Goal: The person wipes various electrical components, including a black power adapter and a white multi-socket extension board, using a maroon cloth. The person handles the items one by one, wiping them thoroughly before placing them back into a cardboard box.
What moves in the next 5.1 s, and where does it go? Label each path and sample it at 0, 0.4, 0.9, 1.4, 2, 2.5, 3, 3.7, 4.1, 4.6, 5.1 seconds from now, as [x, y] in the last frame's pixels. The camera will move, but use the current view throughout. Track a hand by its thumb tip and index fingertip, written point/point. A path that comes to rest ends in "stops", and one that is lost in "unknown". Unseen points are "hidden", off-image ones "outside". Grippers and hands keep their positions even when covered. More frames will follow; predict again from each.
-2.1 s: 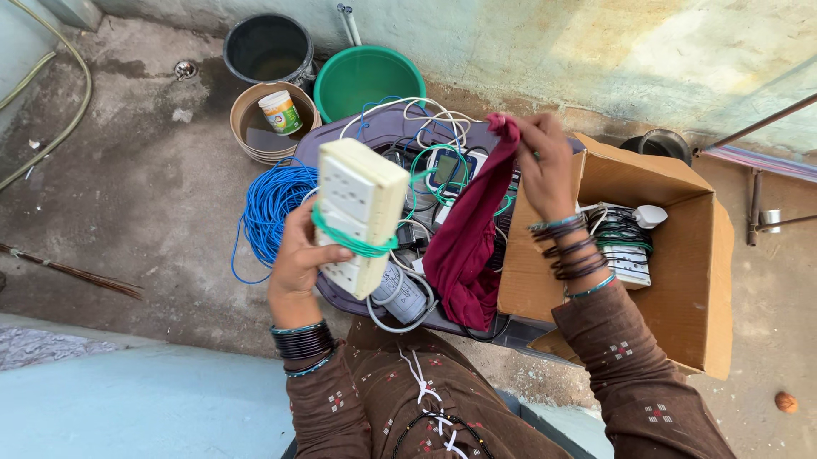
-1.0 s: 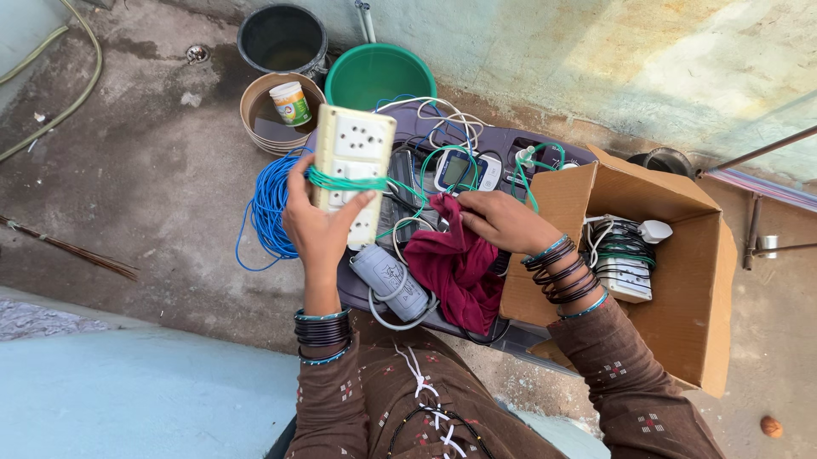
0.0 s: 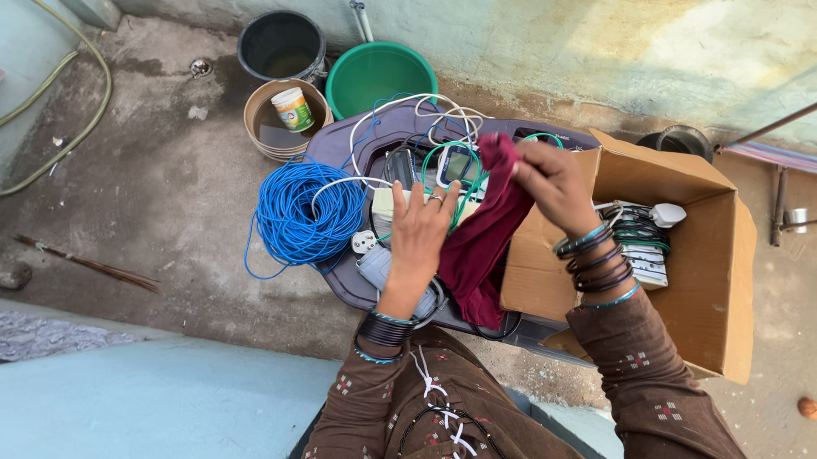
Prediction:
white extension board with green cord: [421, 207] [406, 221] [400, 188] [403, 212] [383, 190] [438, 258] [391, 181] [374, 182] [424, 200] [347, 176] [338, 173]
maroon cloth: [483, 240] [474, 240] [458, 256] [471, 235] [473, 234] [477, 222] [458, 255] [477, 221] [466, 283] [454, 256] [471, 240]
left hand: [437, 211]/[457, 176] [395, 222]/[438, 190] [372, 208]/[391, 167] [415, 219]/[454, 178] [418, 197]/[454, 177] [408, 233]/[453, 230] [374, 228]/[360, 156] [364, 221]/[353, 173] [394, 236]/[402, 189] [339, 199]/[329, 172] [350, 197]/[303, 157]
right hand: [513, 168]/[508, 163] [493, 170]/[490, 164] [474, 208]/[465, 202] [503, 159]/[505, 149] [503, 157]/[508, 140] [481, 169]/[487, 154] [472, 194]/[462, 190] [520, 136]/[518, 120] [441, 219]/[430, 186] [463, 194]/[463, 189] [484, 158]/[459, 152]

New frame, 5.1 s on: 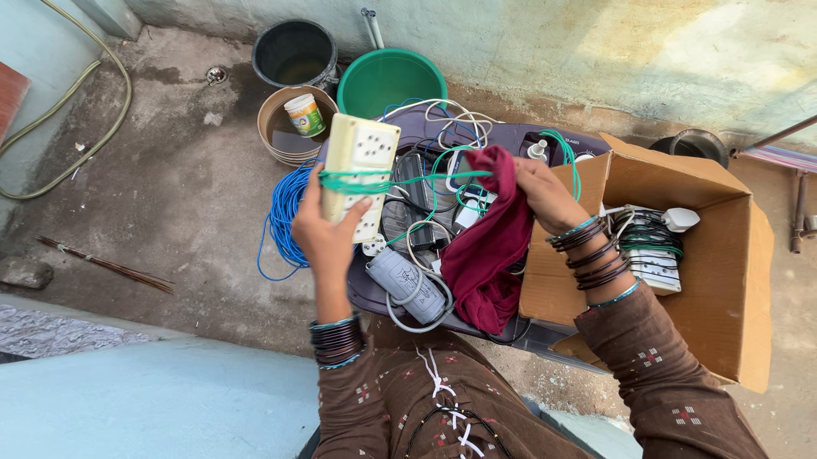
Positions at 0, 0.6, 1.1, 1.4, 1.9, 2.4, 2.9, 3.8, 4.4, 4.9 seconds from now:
white extension board with green cord: [357, 179] [463, 171] [448, 178] [403, 169] [414, 161] [408, 185] [403, 204] [349, 212] [354, 214] [400, 217]
maroon cloth: [489, 245] [478, 254] [467, 286] [466, 281] [470, 279] [468, 274] [477, 270] [486, 250] [479, 249] [473, 260]
left hand: [369, 202]/[324, 163] [455, 211]/[439, 181] [422, 192]/[423, 180] [368, 187]/[393, 175] [387, 191]/[405, 175] [368, 195]/[395, 173] [360, 198]/[386, 176] [310, 210]/[329, 177] [316, 208]/[343, 181] [360, 207]/[391, 184]
right hand: [503, 163]/[477, 156] [478, 191]/[466, 185] [441, 252]/[440, 244] [440, 244]/[432, 229] [458, 228]/[434, 215] [465, 223]/[456, 206] [466, 218]/[459, 202] [542, 163]/[540, 154] [522, 167]/[502, 147] [474, 194]/[459, 177]

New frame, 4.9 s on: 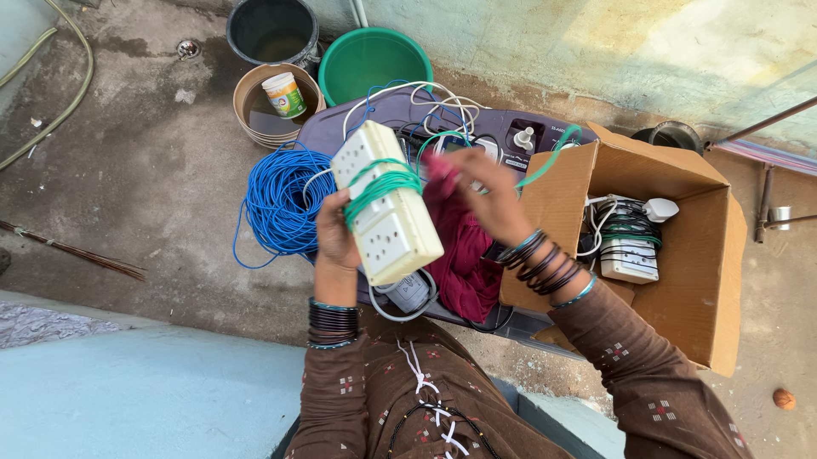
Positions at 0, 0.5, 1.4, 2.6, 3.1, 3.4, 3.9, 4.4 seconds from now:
white extension board with green cord: [386, 204] [372, 204] [392, 167] [369, 158] [407, 150] [447, 160] [398, 199] [399, 197]
left hand: [344, 193]/[377, 170] [331, 193]/[359, 170] [421, 187]/[402, 166] [343, 182]/[361, 169] [392, 193]/[378, 160] [434, 221]/[406, 153] [396, 192]/[391, 174] [389, 193]/[389, 171]
right hand: [462, 181]/[447, 164] [445, 211]/[441, 198] [450, 179]/[446, 168] [428, 212]/[407, 184] [446, 191]/[453, 167] [481, 164]/[478, 146] [451, 192]/[431, 173] [463, 172]/[452, 154]

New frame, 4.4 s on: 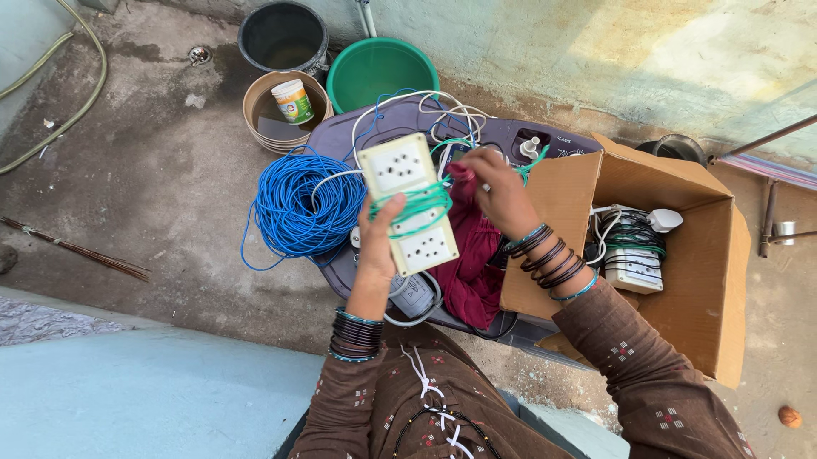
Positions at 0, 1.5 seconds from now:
white extension board with green cord: [408, 204] [280, 205]
maroon cloth: [471, 255] [463, 236]
left hand: [398, 199]/[399, 179] [241, 197]/[266, 172]
right hand: [472, 181]/[461, 162] [519, 158]/[511, 143]

